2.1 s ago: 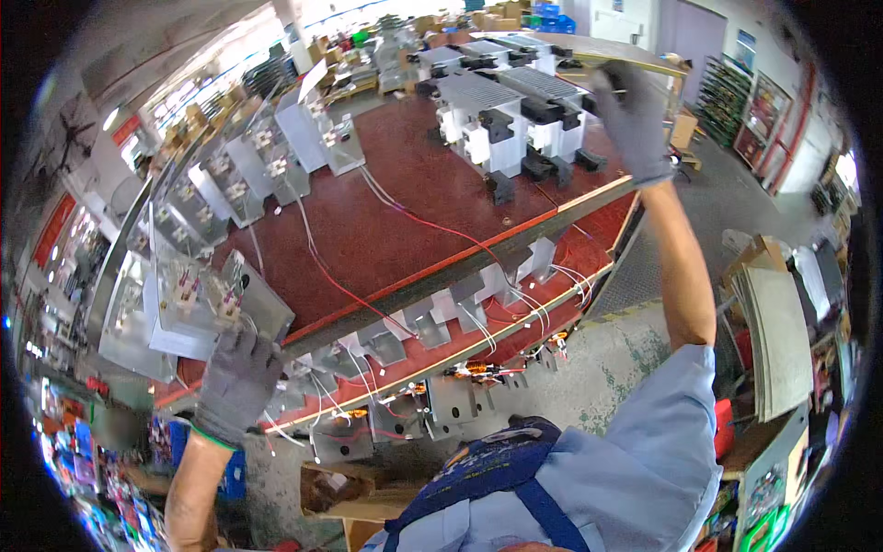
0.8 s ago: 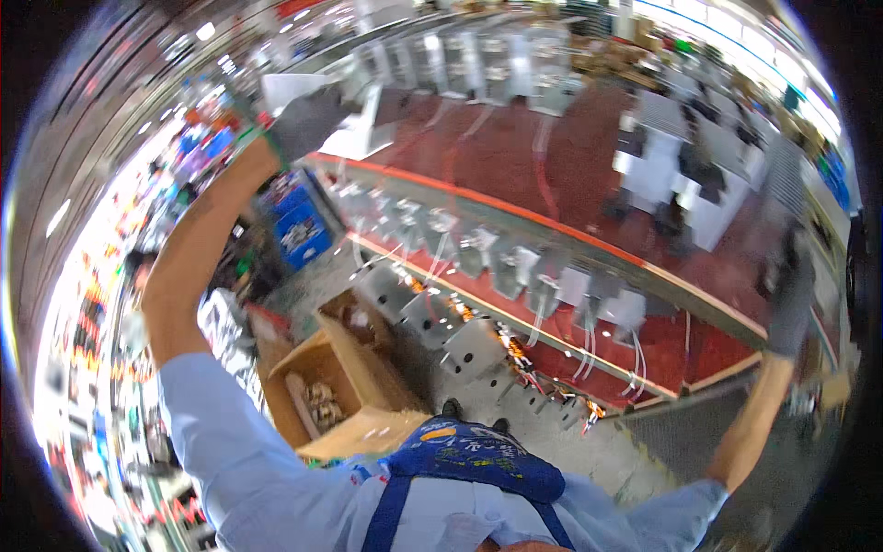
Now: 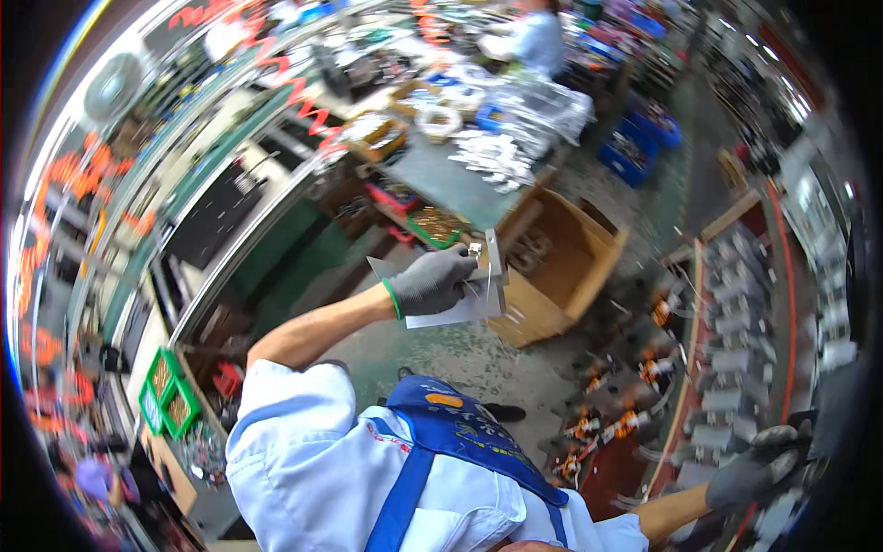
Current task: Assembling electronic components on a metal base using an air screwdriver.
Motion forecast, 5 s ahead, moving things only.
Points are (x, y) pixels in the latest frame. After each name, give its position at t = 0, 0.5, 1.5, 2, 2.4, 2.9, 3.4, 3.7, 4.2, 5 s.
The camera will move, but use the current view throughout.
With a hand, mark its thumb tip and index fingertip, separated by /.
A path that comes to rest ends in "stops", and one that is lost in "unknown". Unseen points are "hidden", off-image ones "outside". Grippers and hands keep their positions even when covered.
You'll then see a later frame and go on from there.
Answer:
large finned heatsink with wires: (462, 287) (239, 323) (146, 292) (121, 213) (161, 181) (200, 213) (214, 222) (218, 235) (204, 222) (205, 223)
small heatsink with black feet: (828, 411) (365, 169) (195, 169) (230, 171) (238, 187) (222, 180) stops
left hand: (460, 288)/(471, 278) (239, 329)/(237, 320) (140, 304)/(136, 312) (117, 226)/(115, 223) (162, 182)/(164, 180) (204, 198)/(206, 207) (215, 193)/(215, 213) (220, 203)/(223, 222) (196, 219)/(196, 225) (210, 233)/(210, 210)
right hand: (792, 442)/(797, 434) (406, 192)/(398, 204) (201, 169)/(208, 170) (223, 186)/(231, 184) (237, 209)/(244, 209) (225, 195)/(229, 209) (206, 171)/(206, 177) (198, 173)/(199, 180) (198, 192)/(200, 195) (209, 190)/(216, 190)

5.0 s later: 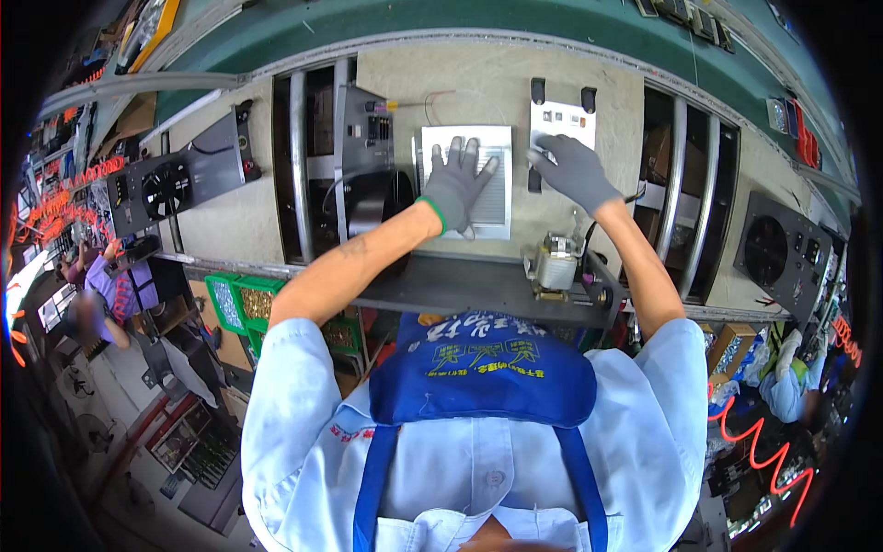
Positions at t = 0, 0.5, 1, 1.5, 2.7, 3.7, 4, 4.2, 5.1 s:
large finned heatsink with wires: (466, 182) (459, 205) (459, 223) (453, 229) stops
silver air screwdriver: hidden hidden hidden hidden (540, 344) (473, 353) (463, 369) (470, 378) (483, 321)
handful of brass screws: hidden hidden hidden hidden hidden (297, 283) (408, 306) (442, 310) hidden
left hand: (466, 231)/(492, 156) (448, 241)/(486, 179) (456, 241)/(468, 183) (328, 288)/(313, 276) (281, 277)/(271, 273) (287, 281)/(294, 278) (401, 299)/(411, 298) (437, 301)/(441, 304) (472, 305)/(467, 297)
right hand: (530, 157)/(537, 147) (549, 281)/(558, 276) (616, 277)/(623, 264) (635, 310)/(631, 312) (537, 365)/(548, 359) (472, 385)/(483, 375) (459, 398)/(471, 382) (462, 403)/(476, 388) (471, 339)/(483, 333)

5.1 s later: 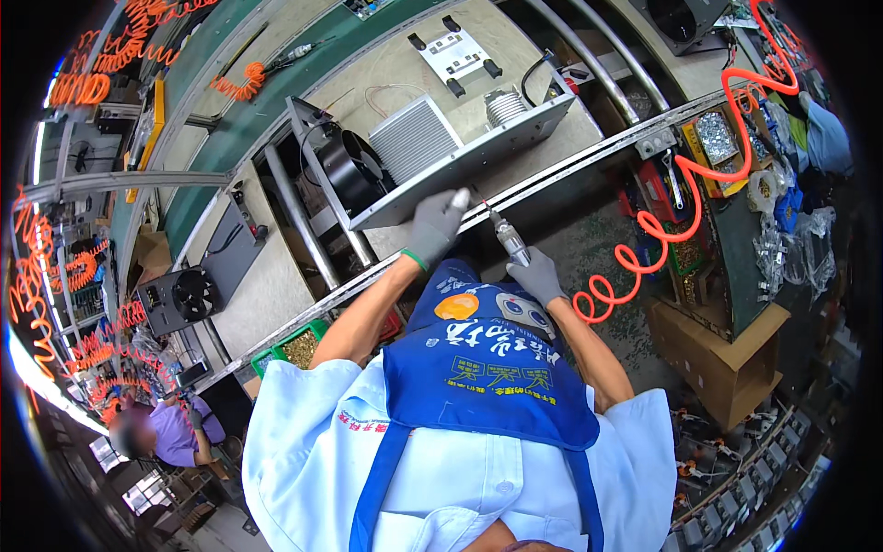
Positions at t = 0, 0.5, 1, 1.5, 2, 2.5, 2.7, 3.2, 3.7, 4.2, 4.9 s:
silver air screwdriver: (512, 244) (509, 246) (501, 249) (519, 258) (536, 272) (533, 272) (531, 269) (515, 235) (515, 238) (514, 248) (523, 291)
handful of brass screws: hidden hidden hidden hidden (484, 211) (488, 208) (485, 210) hidden hidden hidden (467, 238)
left hand: (466, 194)/(465, 203) (440, 115)/(419, 115) (439, 120)/(418, 119) (446, 148)/(458, 147) (479, 194)/(486, 204) (481, 192)/(490, 200) (483, 196)/(488, 204) (436, 131)/(422, 126) (429, 138)/(410, 129) (418, 138)/(424, 126) (464, 230)/(467, 234)
right hand: (511, 267)/(522, 261) (505, 267)/(519, 263) (498, 269)/(512, 265) (516, 284)/(531, 280) (535, 303)/(549, 293) (532, 305)/(542, 293) (530, 298)/(541, 289) (512, 256)/(526, 255) (511, 256)/(524, 253) (512, 271)/(526, 266) (526, 318)/(538, 306)

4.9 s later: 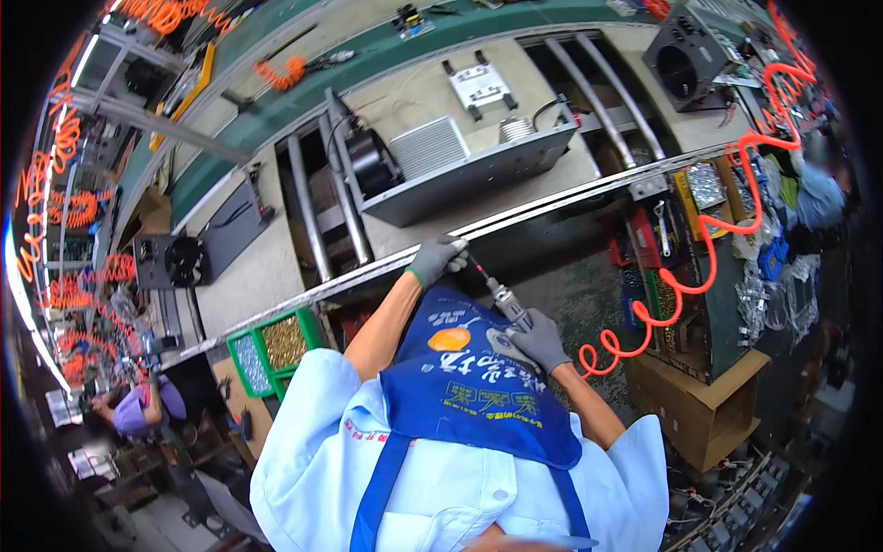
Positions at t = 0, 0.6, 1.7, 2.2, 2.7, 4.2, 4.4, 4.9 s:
silver air screwdriver: (510, 306) (484, 290) (460, 281) (457, 280) (460, 280) (511, 244) (511, 243) (487, 253)
handful of brass screws: (464, 250) (440, 244) hidden hidden hidden hidden hidden hidden
left hand: (463, 241)/(465, 246) (440, 233)/(443, 239) (432, 195)/(431, 177) (433, 197)/(432, 176) (435, 192)/(432, 177) (352, 373)/(351, 375) (332, 384)/(328, 386) (314, 330)/(315, 327)
right hand: (510, 333)/(523, 324) (482, 313)/(496, 307) (452, 299)/(466, 299) (450, 298)/(462, 299) (454, 298)/(467, 297) (505, 260)/(516, 260) (508, 261)/(519, 260) (485, 270)/(496, 266)

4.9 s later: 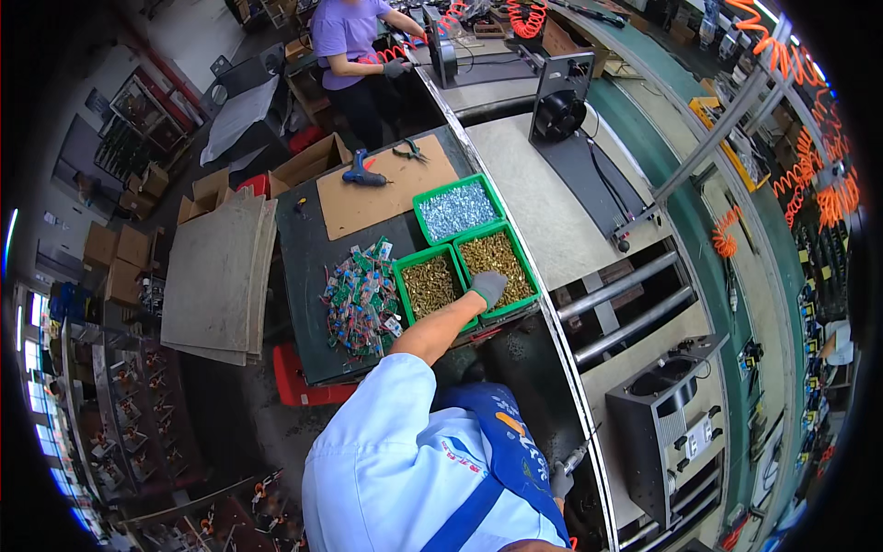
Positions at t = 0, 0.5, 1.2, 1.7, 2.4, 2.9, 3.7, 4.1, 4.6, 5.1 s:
silver air screwdriver: (573, 461) (570, 435) (579, 440) (580, 430) (546, 430) (534, 430) (552, 435) (571, 430) (662, 482) (678, 495)
small circuit board with red wire: hidden hidden hidden hidden hidden hidden (336, 265) (482, 264) (699, 393) (701, 436)
few brass screws: hidden hidden (487, 269) (492, 288) (504, 369) (494, 367) hidden hidden hidden hidden
left hand: (496, 286)/(497, 285) (496, 288)/(497, 286) (488, 261)/(490, 263) (481, 276)/(488, 278) (503, 361)/(509, 363) (492, 361)/(500, 367) (341, 270)/(339, 273) (483, 270)/(482, 277) (696, 397)/(700, 391) (703, 434)/(704, 427)
right hand: (559, 461)/(559, 467) (554, 442)/(556, 448) (563, 452)/(566, 453) (565, 448)/(571, 450) (541, 453)/(552, 449) (529, 455)/(536, 451) (536, 458)/(544, 461) (553, 459)/(565, 450) (646, 503)/(653, 490) (663, 514)/(666, 506)

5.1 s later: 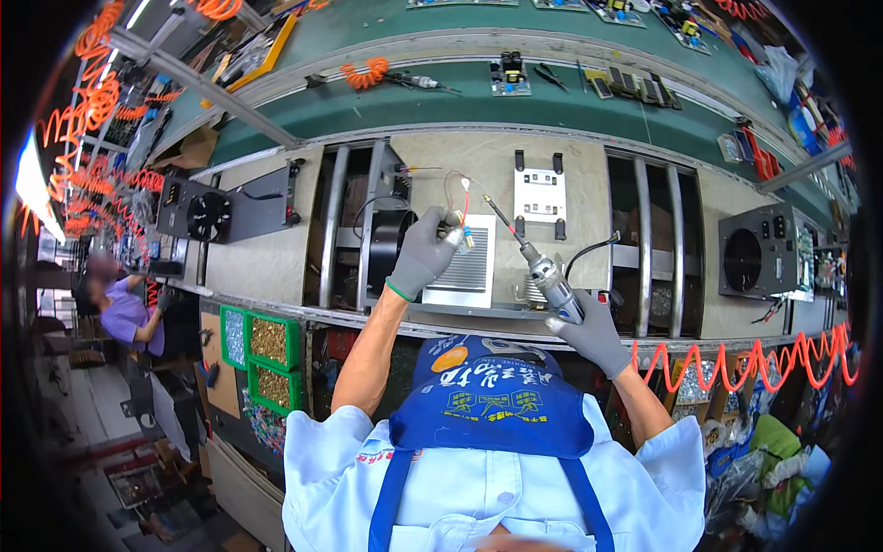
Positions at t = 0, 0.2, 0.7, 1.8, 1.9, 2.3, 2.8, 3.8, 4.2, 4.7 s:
silver air screwdriver: (552, 284) (563, 280) (571, 278) (572, 218) (565, 212) (536, 200) (536, 201) (519, 276) (463, 307) (381, 357)
small circuit board with red wire: (462, 233) (469, 233) (480, 228) hidden hidden hidden hidden hidden hidden hidden
few brass screws: hidden hidden hidden hidden hidden hidden hidden hidden (373, 297) (316, 349)
left hand: (458, 232)/(452, 225) (469, 232)/(467, 223) (472, 233)/(478, 223) (537, 248)/(536, 245) (539, 249)/(538, 247) (545, 248)/(543, 247) (542, 243)/(540, 241) (420, 235)/(433, 235) (357, 287)/(379, 287) (299, 347)/(317, 341)
right hand: (552, 325)/(563, 303) (561, 318)/(572, 301) (571, 311)/(585, 299) (589, 226)/(591, 216) (581, 220)/(582, 213) (551, 204)/(552, 203) (552, 200)/(545, 203) (532, 310)/(538, 290) (484, 333)/(489, 316) (400, 381)/(408, 369)

